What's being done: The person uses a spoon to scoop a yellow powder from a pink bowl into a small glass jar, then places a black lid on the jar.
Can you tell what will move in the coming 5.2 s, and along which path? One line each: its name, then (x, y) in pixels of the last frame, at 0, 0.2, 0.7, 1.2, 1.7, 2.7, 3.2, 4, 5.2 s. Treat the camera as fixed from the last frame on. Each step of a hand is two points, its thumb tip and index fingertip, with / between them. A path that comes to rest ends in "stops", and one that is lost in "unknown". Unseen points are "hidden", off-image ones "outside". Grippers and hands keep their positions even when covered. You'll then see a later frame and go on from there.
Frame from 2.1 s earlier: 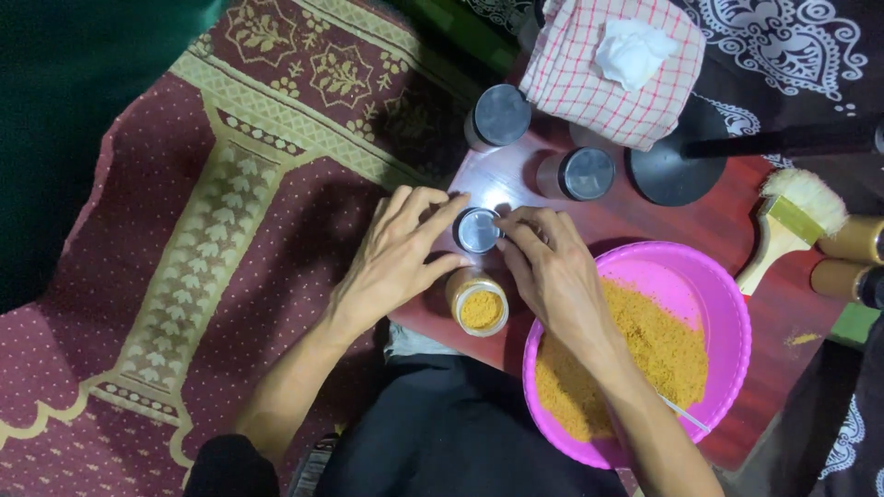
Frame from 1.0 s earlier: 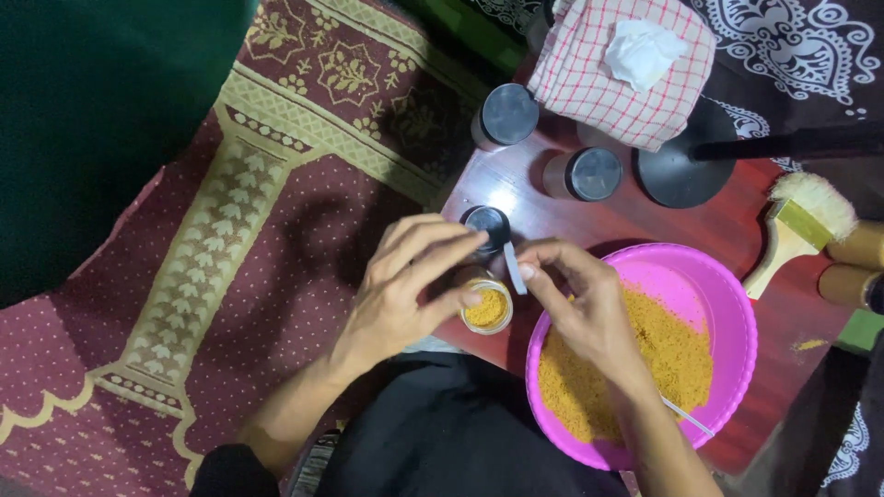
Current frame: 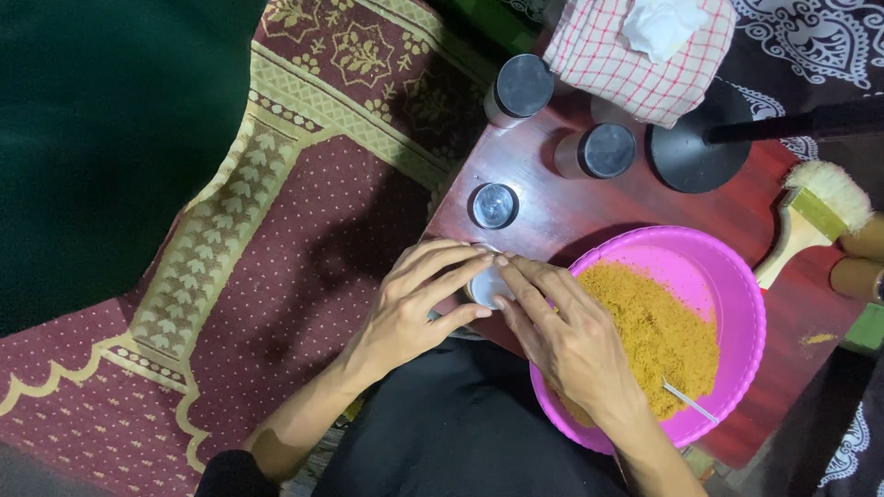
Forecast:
glass jar of yellow powder: (488, 284) (489, 281) (491, 281) (491, 282) (491, 280) (488, 275) (488, 275) (489, 285) (516, 294)
black jar lid: (495, 206) (495, 206) (495, 206) (495, 206) (495, 206) (495, 204) (510, 196) (497, 290) (535, 289)
left hand: (492, 308)/(490, 257) (489, 302)/(489, 256) (487, 304)/(490, 259) (480, 293)/(490, 254) (481, 288)/(494, 243) (462, 207)/(469, 181) (485, 214)/(497, 182) (481, 299)/(476, 268) (524, 337)/(532, 262)
right hand: (500, 304)/(500, 265) (498, 317)/(498, 263) (498, 317)/(496, 260) (507, 313)/(495, 259) (513, 302)/(501, 254) (509, 240)/(487, 187) (521, 214)/(510, 197) (495, 324)/(499, 260) (529, 323)/(543, 257)

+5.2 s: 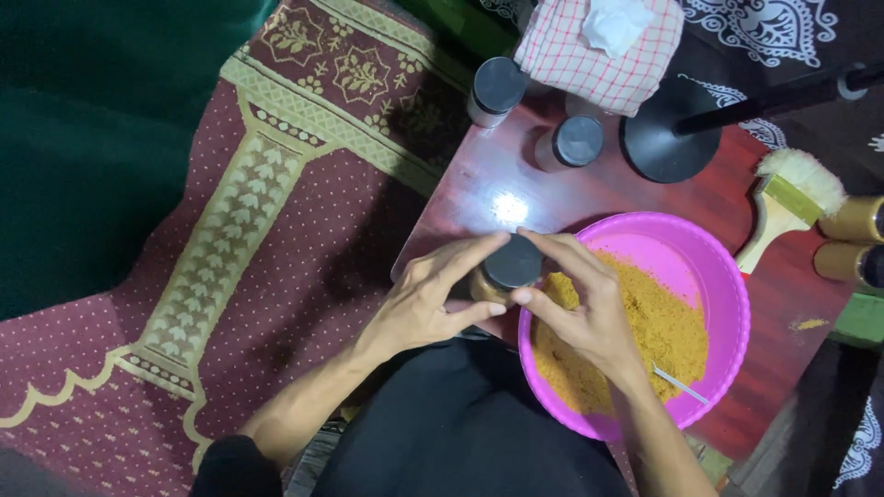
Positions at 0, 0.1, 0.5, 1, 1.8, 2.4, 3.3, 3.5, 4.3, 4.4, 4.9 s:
glass jar of yellow powder: (500, 273) (518, 277) (588, 285) (640, 317) (634, 354) (621, 368) (627, 355) (613, 353) (621, 353) (620, 358) (673, 364)
black jar lid: (512, 261) (534, 262) (633, 277) (696, 326) (706, 386) (674, 388) (697, 385) (693, 386) (683, 365) (681, 370) (748, 361)
left hand: (505, 307)/(507, 232) (524, 314)/(532, 243) (601, 337)/(599, 210) (657, 361)/(677, 271) (661, 410)/(682, 324) (620, 402)/(659, 353) (635, 392)/(670, 348) (632, 392)/(660, 341) (660, 412)/(660, 345) (664, 420)/(661, 346) (716, 354)/(734, 322)
right hand: (509, 293)/(520, 233) (534, 293)/(541, 236) (629, 301)/(621, 244) (710, 388)/(730, 327) (660, 413)/(705, 347) (651, 417)/(666, 353) (681, 389)/(676, 352) (708, 365)/(677, 354) (723, 468)/(723, 362) (696, 415)/(707, 331) (686, 390)/(757, 339)

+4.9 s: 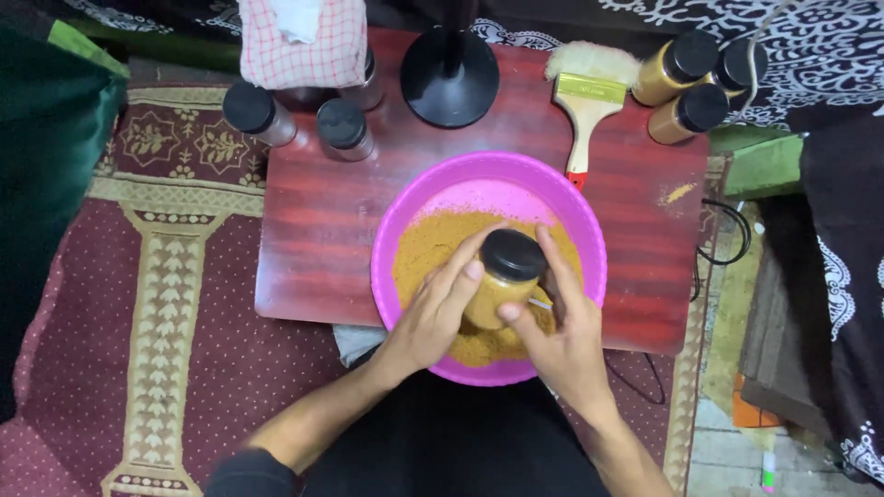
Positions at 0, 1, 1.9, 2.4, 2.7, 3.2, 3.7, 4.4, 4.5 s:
glass jar of yellow powder: (499, 286) (525, 318) (554, 318) (605, 310) (671, 280) (684, 206) (659, 135) (675, 108) (675, 109)
black jar lid: (512, 255) (536, 279) (567, 302) (611, 298) (676, 272) (688, 204) (663, 129) (678, 102) (679, 103)
left hand: (475, 261)/(508, 224) (505, 284)/(533, 275) (577, 350)/(556, 256) (623, 337)/(608, 258) (662, 313)/(688, 248) (681, 237)/(688, 177) (657, 159)/(659, 108) (671, 137)/(673, 75) (673, 137)/(672, 75)
right hand: (495, 306)/(539, 231) (581, 293)/(542, 275) (618, 309)/(583, 315) (623, 337)/(633, 261) (660, 306)/(698, 245) (666, 232)/(714, 198) (702, 162)/(709, 137) (703, 137)/(731, 117) (698, 139)/(730, 118)

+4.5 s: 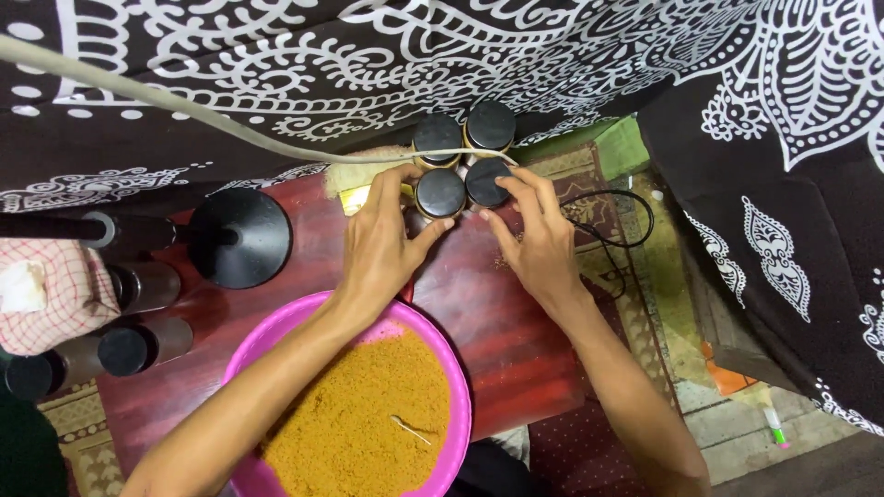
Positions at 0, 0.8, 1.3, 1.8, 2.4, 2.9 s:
glass jar of yellow powder: (438, 200) (438, 200) (442, 204) (471, 188) stops
black jar lid: (441, 192) (441, 192) (444, 196) (473, 179) stops
smaller black-lidded jar of brownish powder: (488, 185) (488, 182) (494, 199) (516, 213) (467, 233) (434, 204)
left hand: (451, 225)/(418, 172) (449, 232)/(424, 174) (448, 237)/(423, 180) (472, 217)/(440, 196) (415, 225)/(416, 213) (414, 250)/(412, 226)
right hand: (485, 209)/(499, 183) (481, 208)/(508, 177) (480, 222)/(514, 193) (505, 236)/(544, 205) (464, 254)/(488, 227) (430, 231)/(444, 212)

